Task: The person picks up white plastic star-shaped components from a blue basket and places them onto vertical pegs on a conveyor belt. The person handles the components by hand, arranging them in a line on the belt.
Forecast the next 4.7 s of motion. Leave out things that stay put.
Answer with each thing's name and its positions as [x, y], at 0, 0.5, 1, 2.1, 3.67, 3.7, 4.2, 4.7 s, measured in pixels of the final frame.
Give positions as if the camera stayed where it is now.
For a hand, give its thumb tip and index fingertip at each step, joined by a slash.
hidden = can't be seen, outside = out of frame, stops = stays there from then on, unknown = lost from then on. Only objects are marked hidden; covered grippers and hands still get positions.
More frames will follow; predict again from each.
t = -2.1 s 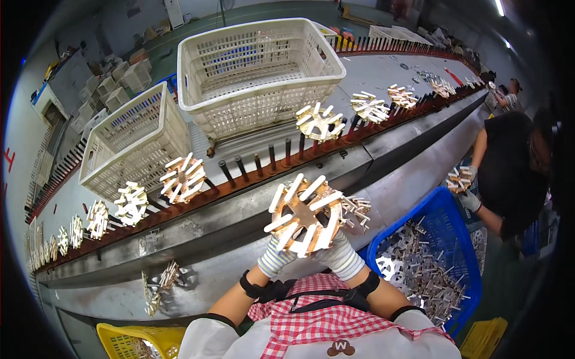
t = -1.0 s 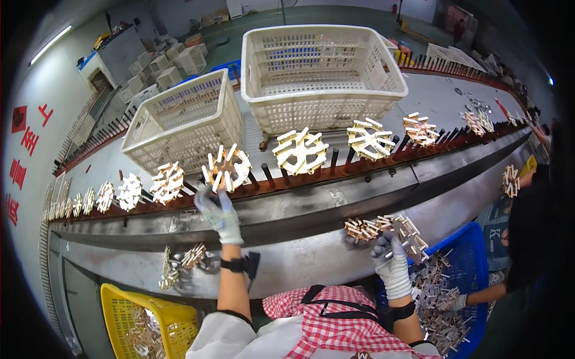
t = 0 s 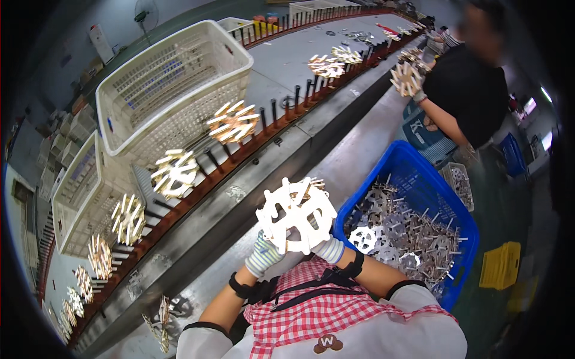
white star-shaped plastic component: [296, 215] [312, 194] [330, 167] [139, 157] stops
white star-shaped plastic component: hidden hidden hidden hidden [447, 207] [447, 204] [403, 101] [322, 79]
white star-shaped plastic component: hidden hidden hidden hidden [483, 260] [484, 259] [449, 162] [413, 134]
left hand: [294, 247]/[291, 225] [323, 186]/[321, 167] [346, 162]/[342, 142] [339, 145]/[330, 141] [454, 237]/[453, 238] [452, 234]/[451, 235] [387, 133]/[384, 126] [314, 106]/[308, 98]
right hand: [296, 215]/[285, 203] [365, 166]/[352, 165] [365, 137]/[363, 128] [447, 215]/[450, 215] [478, 263]/[481, 258] [478, 259]/[482, 256] [457, 171]/[451, 166] [429, 140]/[415, 136]

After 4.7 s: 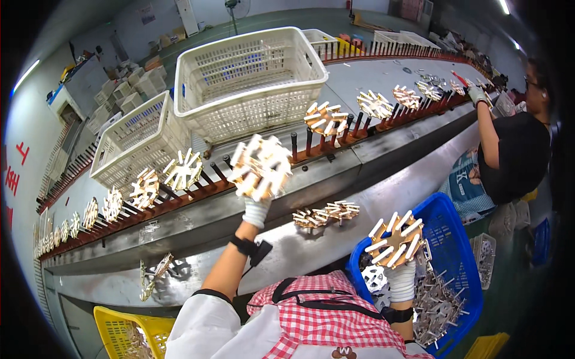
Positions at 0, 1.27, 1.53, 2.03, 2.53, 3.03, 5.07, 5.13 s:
white star-shaped plastic component: [261, 167] [170, 184] [120, 207] stops
white star-shaped plastic component: [395, 239] [263, 281] [259, 274] [195, 267] [126, 231] [301, 198] [491, 114] [489, 114]
white star-shaped plastic component: hidden [374, 256] [373, 258] [336, 255] [323, 232] [370, 217] [432, 184] [431, 183]
left hand: [273, 184]/[268, 172] [188, 189]/[185, 181] [147, 213]/[143, 210] [110, 219]/[107, 219] [128, 215]/[123, 206] [279, 205]/[279, 189] [449, 136]/[447, 128] [449, 136]/[447, 128]
right hand: [414, 252]/[399, 241] [360, 256]/[352, 242] [357, 254]/[352, 239] [314, 249]/[313, 235] [274, 249]/[271, 226] [315, 238]/[315, 218] [450, 184]/[445, 178] [452, 183]/[444, 178]

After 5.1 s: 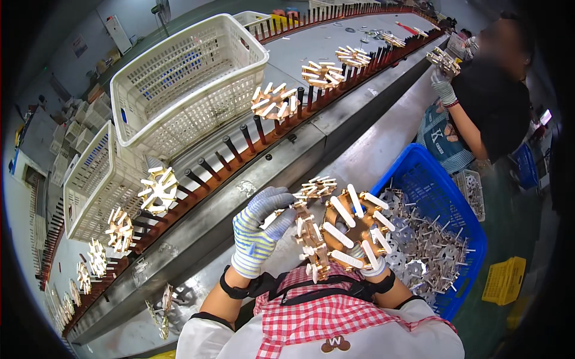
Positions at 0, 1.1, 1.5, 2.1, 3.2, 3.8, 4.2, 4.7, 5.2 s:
white star-shaped plastic component: [357, 229] [413, 71] [295, 122] [196, 155] [311, 74] [311, 74] [311, 74] hidden hidden
white star-shaped plastic component: [310, 242] [384, 151] [376, 131] [386, 118] [390, 106] [406, 104] [421, 59] [432, 42] [450, 55]
left hand: [292, 216]/[290, 201] [367, 183]/[365, 159] [279, 167]/[268, 155] [203, 171]/[197, 170] [329, 147]/[321, 139] [407, 127]/[407, 119] [394, 99]/[393, 94] [366, 70]/[361, 68] [373, 77]/[362, 77]
right hand: [346, 241]/[341, 225] [353, 185]/[353, 165] [363, 136]/[354, 143] [382, 121]/[374, 127] [388, 110]/[373, 103] [398, 118]/[391, 109] [429, 117]/[427, 108] [464, 160]/[464, 160] [480, 195]/[479, 199]

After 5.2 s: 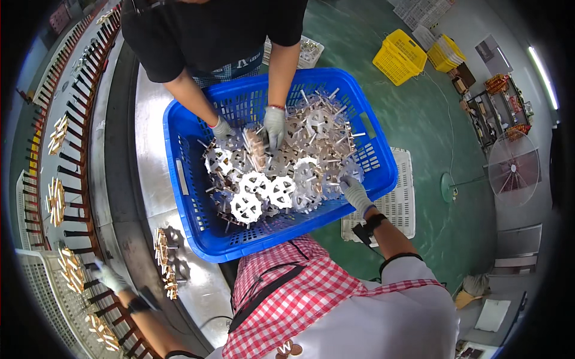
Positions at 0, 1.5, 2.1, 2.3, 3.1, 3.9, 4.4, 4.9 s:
white star-shaped plastic component: hidden [200, 188] [165, 198] [107, 247] [70, 334] outside hidden hidden
white star-shaped plastic component: hidden hidden [348, 117] [340, 131] [242, 279] outside hidden [98, 353]
white star-shaped plastic component: hidden hidden hidden hidden [311, 181] [235, 241] [205, 293] [195, 246]
left hand: [96, 257]/[95, 264] [205, 222]/[207, 216] [195, 230]/[201, 221] [154, 248]/[159, 229] [76, 286]/[71, 287] [114, 333]/[111, 336] [204, 324]/[192, 317] [112, 311]/[106, 310]
right hand: [341, 183]/[341, 181] [353, 134]/[352, 131] [343, 129]/[346, 127] [330, 132]/[332, 129] [275, 201]/[262, 197] [227, 259]/[214, 254] [188, 305]/[174, 307] [188, 259]/[184, 262]

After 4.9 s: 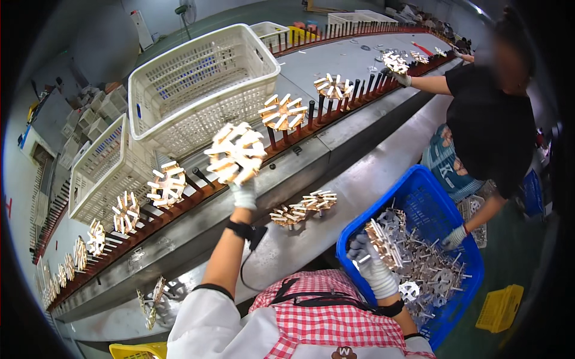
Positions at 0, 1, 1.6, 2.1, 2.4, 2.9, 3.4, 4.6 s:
white star-shaped plastic component: [235, 153] [187, 163] [224, 143] [224, 143] [224, 143] [224, 143] [224, 143] hidden
white star-shaped plastic component: [384, 243] [418, 177] [433, 144] [451, 117] [456, 111] [459, 92] [328, 78] [416, 63]
left hand: [250, 172]/[247, 166] [200, 178]/[198, 176] [301, 179]/[294, 175] [416, 175]/[418, 167] [424, 166]/[425, 157] [418, 149]/[418, 146] [323, 96]/[317, 87] [430, 116]/[427, 115]
right hand: [371, 241]/[361, 239] [390, 200]/[382, 190] [415, 168]/[402, 158] [415, 159]/[413, 146] [447, 144]/[443, 141] [447, 127]/[443, 123] [454, 135]/[450, 134] [483, 225]/[484, 228]

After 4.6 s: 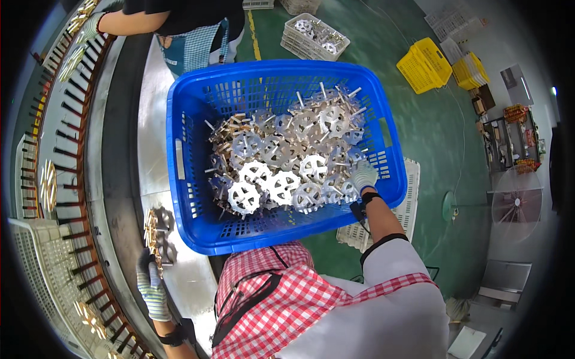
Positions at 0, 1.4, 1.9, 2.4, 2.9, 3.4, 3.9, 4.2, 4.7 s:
white star-shaped plastic component: hidden hidden [159, 246] outside outside outside stops
white star-shaped plastic component: hidden [365, 150] [229, 157] [168, 224] [150, 292] [134, 343] [113, 339] [104, 296] [90, 332]
white star-shaped plastic component: hidden [389, 168] hidden hidden hidden [145, 301] [112, 240] [101, 211] [79, 144]
left hand: [153, 263]/[149, 250] [312, 200]/[314, 195] [188, 245]/[168, 230] [136, 347]/[132, 357] outside [157, 347]/[140, 341] [126, 316]/[111, 290] [113, 276]/[108, 252] [96, 311]/[96, 317]
right hand: [355, 169]/[359, 166] [370, 172]/[372, 161] [238, 190]/[229, 170] [181, 241]/[170, 203] [176, 285]/[149, 277] [159, 324]/[132, 311] [112, 265]/[100, 250] [114, 225]/[95, 220] [69, 167]/[69, 164]

